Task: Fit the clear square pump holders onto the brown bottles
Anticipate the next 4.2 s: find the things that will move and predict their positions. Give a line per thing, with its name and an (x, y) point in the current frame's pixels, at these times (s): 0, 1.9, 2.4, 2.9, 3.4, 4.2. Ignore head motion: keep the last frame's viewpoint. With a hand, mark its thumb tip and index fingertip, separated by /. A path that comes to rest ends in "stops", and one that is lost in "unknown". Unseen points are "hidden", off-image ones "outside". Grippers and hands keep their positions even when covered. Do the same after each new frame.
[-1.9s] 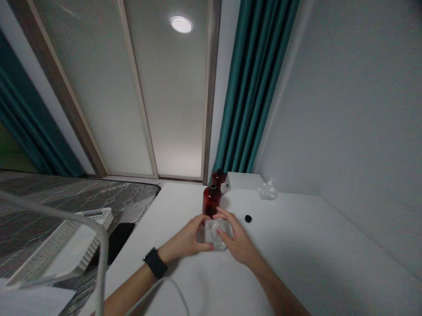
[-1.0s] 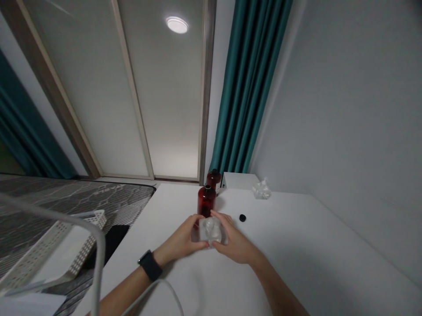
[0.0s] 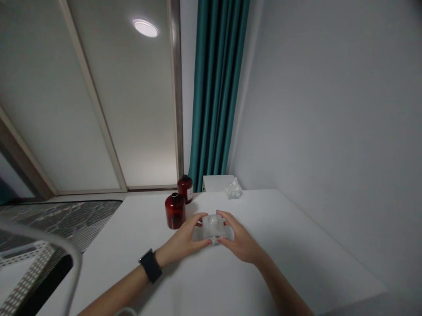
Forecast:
clear square pump bottle: (214, 227) (240, 200) stops
left hand: (210, 241)/(210, 216) (230, 200)/(230, 190) (229, 200)/(229, 191) (228, 200)/(229, 190) (228, 200)/(230, 186) (228, 201)/(229, 190)
right hand: (220, 240)/(216, 212) (243, 208)/(246, 195) stops

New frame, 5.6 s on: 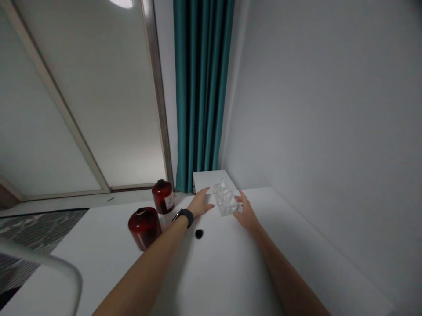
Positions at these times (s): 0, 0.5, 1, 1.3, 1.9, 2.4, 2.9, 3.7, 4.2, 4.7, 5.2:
brown bottle with white label: (145, 228) (145, 228) (145, 228) (145, 228) (145, 228) (149, 238) (142, 245) (143, 249) (148, 260) (148, 265) (148, 266)
small black bottle cap: (199, 233) (199, 233) (199, 233) (199, 233) (199, 233) (199, 233) (199, 233) (201, 232) (181, 236) (168, 250) (166, 254)
left hand: (212, 206)/(210, 188) (208, 205)/(210, 196) (192, 221)/(196, 211) (154, 237)/(161, 233) (135, 244)/(133, 221) (135, 254)/(139, 234) (147, 254)/(134, 228) (143, 263)/(134, 228) (142, 284)/(151, 242) (154, 282)/(154, 247) (153, 280)/(155, 247)
right hand: (234, 212)/(238, 191) (235, 218)/(237, 204) (211, 226)/(206, 218) (192, 229)/(185, 224) (191, 239)/(180, 233) (179, 248)/(169, 226) (171, 260)/(159, 243) (200, 235)/(197, 231) (183, 241)/(187, 240) (173, 257)/(170, 253) (173, 257)/(168, 253)

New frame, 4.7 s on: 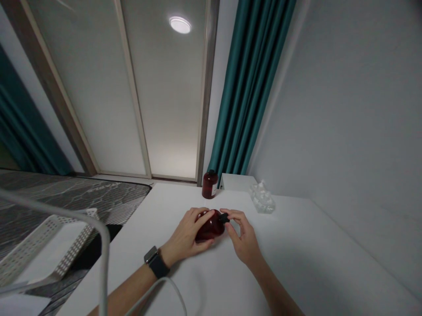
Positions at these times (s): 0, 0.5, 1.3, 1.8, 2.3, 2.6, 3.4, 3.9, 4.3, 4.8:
right hand: (227, 224)/(226, 220) (227, 224)/(225, 219) (227, 224)/(220, 218) (224, 225)/(224, 222) (230, 225)/(224, 219) (226, 226)/(222, 222) (228, 222)/(226, 229) (225, 227)/(219, 219) stops

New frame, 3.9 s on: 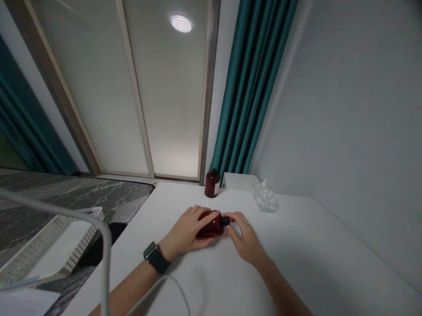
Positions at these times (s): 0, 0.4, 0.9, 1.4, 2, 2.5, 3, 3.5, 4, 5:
brown bottle with white label: (209, 225) (208, 224) (208, 224) (210, 226) (210, 225) (209, 219) (200, 211) (199, 212) (197, 212) (195, 213)
small black bottle cap: (226, 220) (225, 221) (224, 222) (226, 222) (226, 221) (220, 209) (202, 197) (201, 197) (199, 197) (196, 199)
left hand: (210, 237)/(220, 213) (209, 238)/(220, 213) (209, 239)/(220, 214) (210, 239)/(221, 215) (210, 238)/(220, 213) (209, 229)/(211, 205) (200, 216)/(196, 196) (197, 216)/(197, 197) (190, 220)/(195, 201) (187, 217)/(193, 203)
right hand: (228, 226)/(222, 218) (228, 226)/(221, 218) (227, 226)/(221, 217) (229, 226)/(222, 219) (228, 225)/(222, 218) (231, 220)/(229, 206) (229, 224)/(221, 213) (225, 226)/(218, 217) (225, 225)/(218, 217) (216, 225)/(210, 214)

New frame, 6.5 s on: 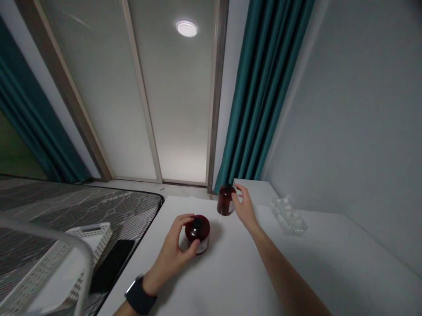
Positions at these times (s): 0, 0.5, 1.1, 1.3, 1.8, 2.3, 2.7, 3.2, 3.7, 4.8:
brown bottle with white label: (198, 234) (190, 227) (187, 223) (183, 218) (176, 199) (177, 196) (180, 198) (176, 196) (171, 193) (171, 194)
brown bottle with white label: (226, 200) (220, 214) (208, 227) (203, 223) (196, 201) (194, 200) (196, 200) (193, 198) (189, 195) (187, 195)
small black bottle cap: (197, 224) (189, 212) (186, 208) (182, 203) (175, 185) (176, 183) (179, 184) (174, 183) (170, 181) (168, 180)
left hand: (196, 237)/(196, 221) (185, 225)/(185, 211) (185, 220)/(186, 209) (183, 213)/(183, 204) (177, 196)/(177, 188) (177, 198)/(169, 184) (181, 215)/(174, 204) (179, 212)/(174, 203) (173, 208)/(169, 199) (173, 208)/(170, 198)
right hand: (234, 194)/(233, 185) (218, 209)/(218, 196) (210, 217)/(204, 208) (205, 214)/(199, 205) (196, 194)/(192, 188) (198, 191)/(199, 182) (199, 215)/(204, 190) (195, 214)/(200, 189) (191, 211)/(193, 192) (190, 211)/(191, 191)

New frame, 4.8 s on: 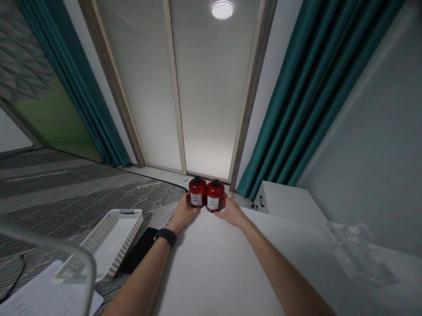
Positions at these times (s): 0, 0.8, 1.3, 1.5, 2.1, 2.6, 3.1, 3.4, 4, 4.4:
left hand: (198, 207)/(196, 196) (198, 208)/(196, 196) (196, 204)/(188, 188) (189, 199)/(182, 184) (232, 232)/(237, 229) (246, 270)/(253, 272) (249, 294)/(257, 289) (249, 295)/(257, 287) (248, 292)/(257, 282) (247, 288)/(257, 277)
right hand: (216, 213)/(217, 191) (216, 213)/(219, 190) (218, 214)/(223, 188) (223, 216)/(229, 188) (245, 241)/(249, 207) (271, 276)/(262, 256) (275, 283)/(263, 267) (279, 279)/(266, 268) (273, 285)/(259, 272) (271, 285)/(258, 273)

